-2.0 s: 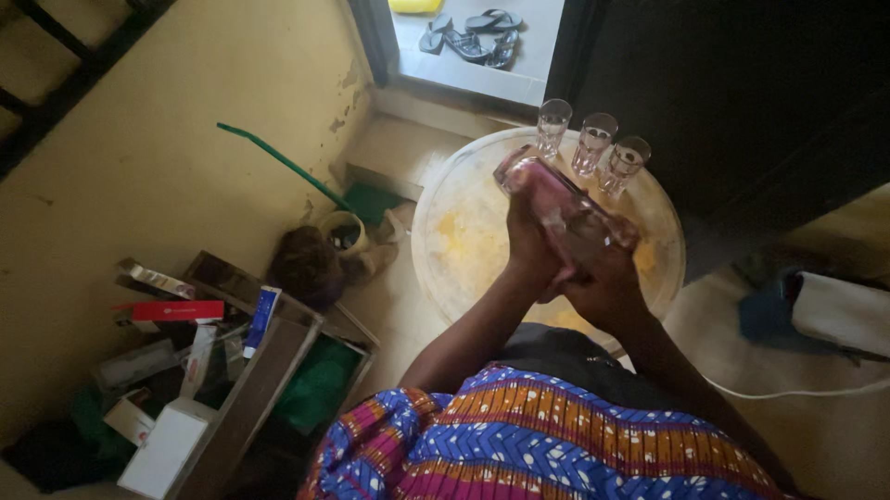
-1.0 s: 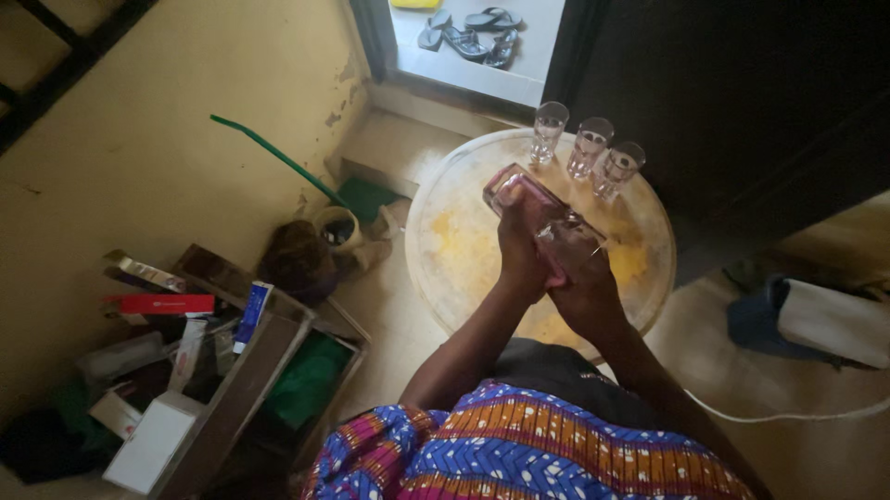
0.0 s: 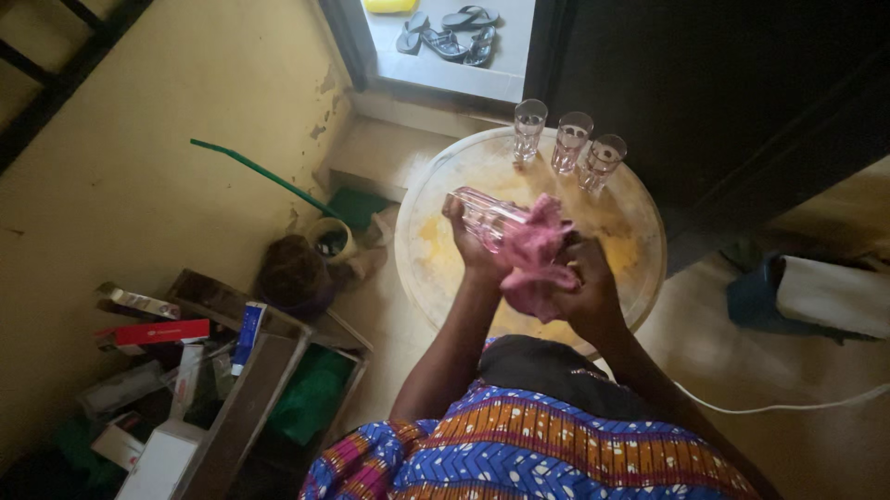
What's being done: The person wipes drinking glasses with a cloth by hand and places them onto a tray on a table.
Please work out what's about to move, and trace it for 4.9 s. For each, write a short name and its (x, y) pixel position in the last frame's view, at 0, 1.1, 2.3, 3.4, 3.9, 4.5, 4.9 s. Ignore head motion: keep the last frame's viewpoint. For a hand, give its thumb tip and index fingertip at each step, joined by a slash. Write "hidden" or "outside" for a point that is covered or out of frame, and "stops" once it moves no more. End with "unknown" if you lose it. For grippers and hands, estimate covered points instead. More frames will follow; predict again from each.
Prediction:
clear drinking glass: (496, 222) (563, 201) (581, 254) (567, 177) (521, 196) (515, 226) (514, 244)
pink cloth: (537, 256) (619, 272) (618, 238) (568, 235) (562, 265) (555, 262) (590, 297)
left hand: (452, 203)/(484, 191) (571, 227)/(594, 184) (552, 294)/(574, 241) (550, 201)/(555, 176) (496, 185)/(532, 186) (502, 220)/(540, 219) (533, 260)/(503, 237)
right hand: (529, 287)/(554, 258) (596, 251)/(604, 215) (597, 250)/(595, 218) (551, 244)/(567, 221) (544, 258)/(556, 233) (554, 266)/(562, 239) (595, 267)/(588, 246)

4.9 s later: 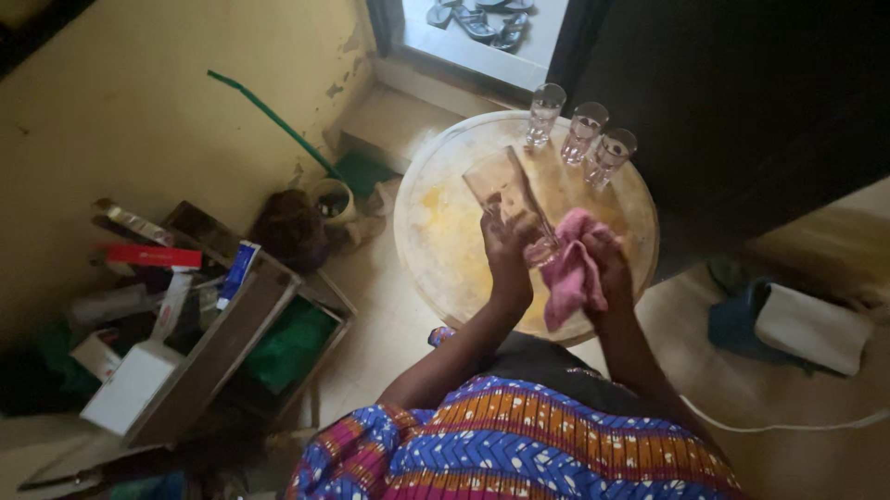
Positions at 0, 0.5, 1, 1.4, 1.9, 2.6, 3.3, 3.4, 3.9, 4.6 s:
clear drinking glass: (510, 206) (598, 243) (565, 258) (502, 260) (497, 326) outside outside outside outside outside
pink cloth: (574, 267) (566, 309) (541, 327) (486, 333) (464, 391) outside outside outside outside outside
left hand: (526, 222)/(501, 199) (590, 283)/(566, 231) (566, 297)/(560, 234) (498, 302)/(495, 239) (473, 365)/(498, 311) outside outside outside outside outside
right hand: (584, 237)/(581, 218) (586, 255)/(560, 234) (581, 265)/(554, 243) (508, 273)/(495, 253) (510, 346)/(507, 323) outside outside outside outside outside

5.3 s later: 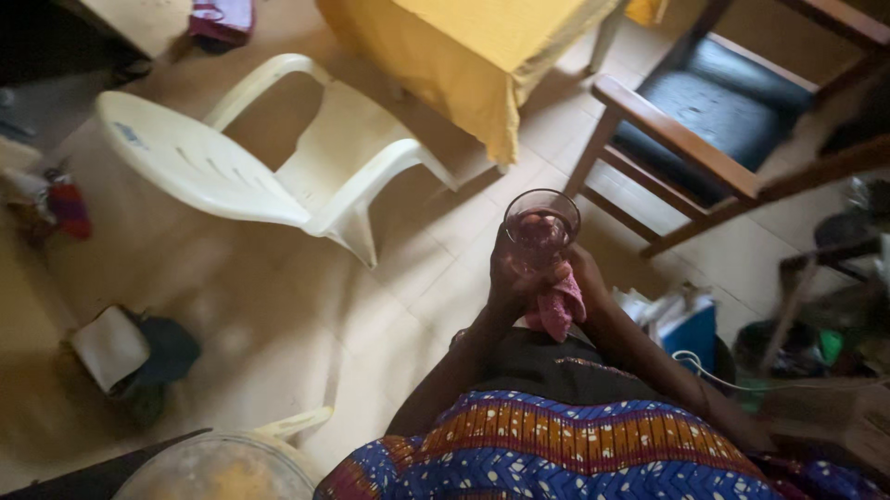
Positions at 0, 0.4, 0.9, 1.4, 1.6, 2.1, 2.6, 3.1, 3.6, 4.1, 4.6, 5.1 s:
clear drinking glass: (538, 232) (607, 253) (615, 264) (547, 280) (540, 291) (540, 283) (598, 215) (615, 159) (608, 149) (553, 124) (506, 110) (492, 92)
pink cloth: (558, 304) (606, 325) (603, 338) (566, 347) (560, 354) (556, 352) (597, 294) (612, 247) (604, 238) (562, 218) (522, 203) (515, 180)
left hand: (564, 269)/(537, 219) (629, 297)/(601, 243) (635, 309)/(608, 254) (570, 321)/(542, 268) (563, 328)/(532, 272) (562, 322)/(539, 265) (616, 255)/(592, 204) (639, 195)/(609, 149) (629, 182)/(601, 141) (572, 156)/(550, 116) (519, 140)/(505, 104) (508, 118)/(490, 90)
right hand: (557, 251)/(540, 248) (614, 258)/(591, 261) (608, 283)/(593, 280) (556, 316)/(546, 293) (563, 291)/(546, 287) (561, 284)/(543, 283) (602, 235)/(583, 231) (613, 192)/(592, 191) (604, 190)/(585, 187) (573, 161)/(552, 163) (530, 151)/(509, 152) (519, 128)/(493, 138)

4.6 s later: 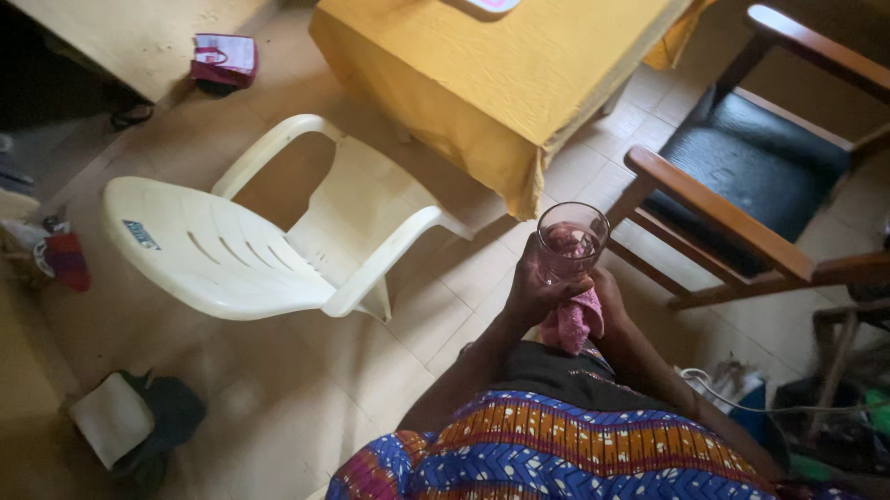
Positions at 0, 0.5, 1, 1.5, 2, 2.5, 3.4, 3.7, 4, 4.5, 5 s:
clear drinking glass: (569, 243) (549, 216) (572, 120) (581, 78) (565, 20) outside outside outside outside outside outside
pink cloth: (574, 318) (565, 291) (577, 212) (584, 179) (563, 134) (558, 107) outside outside outside outside outside
left hand: (587, 283)/(565, 233) (571, 251)/(544, 210) (591, 155)/(565, 111) (599, 105)/(575, 76) (576, 42)/(556, 1) (559, 10)/outside outside outside outside outside outside
right hand: (581, 261)/(557, 259) (567, 234)/(538, 243) (582, 153)/(560, 154) (588, 126)/(571, 127) (575, 77)/(562, 76) (583, 51)/(565, 51) outside outside outside outside outside

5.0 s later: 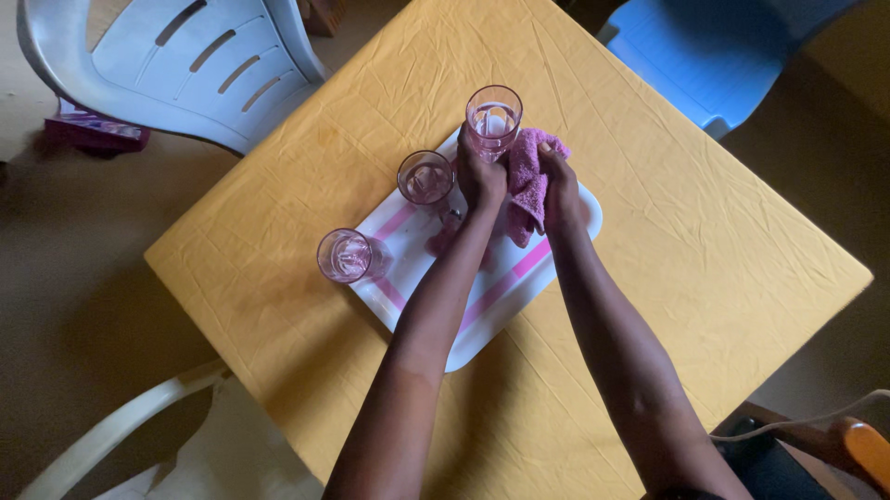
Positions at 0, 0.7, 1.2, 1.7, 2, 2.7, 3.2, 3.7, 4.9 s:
pink cloth: (530, 179) (533, 182) (494, 415) outside outside outside outside outside outside
left hand: (511, 149)/(468, 122) (500, 172)/(466, 171) (468, 386)/(493, 389) (397, 485)/(417, 480) outside outside outside outside outside
right hand: (547, 147)/(527, 146) (551, 147)/(528, 150) (485, 425)/(499, 382) outside/(433, 484) outside outside outside outside outside

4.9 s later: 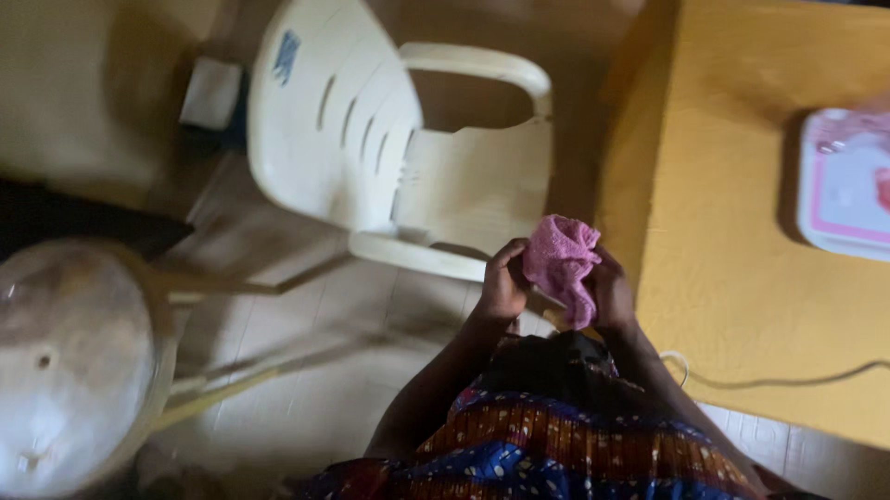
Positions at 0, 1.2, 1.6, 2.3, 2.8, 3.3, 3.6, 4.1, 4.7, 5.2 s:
pink cloth: (562, 264) (413, 321) (361, 354) (305, 364) (306, 375) (219, 446) (176, 441) (128, 465) (53, 389) (11, 362)
left hand: (518, 243)/(531, 240) (374, 329)/(388, 309) (324, 371)/(335, 348) (285, 388)/(286, 388) (274, 408)/(282, 405) outside/(170, 462) outside/(142, 469) outside/(99, 494) (22, 423)/(54, 392) (2, 393)/(34, 359)
right hand: (559, 286)/(564, 258) (412, 314)/(403, 317) (358, 339)/(348, 346) (312, 347)/(300, 349) (293, 345)/(300, 361) (226, 414)/(218, 418) (155, 403)/(157, 409) (112, 428)/(113, 438) (32, 407)/outside (3, 380)/outside

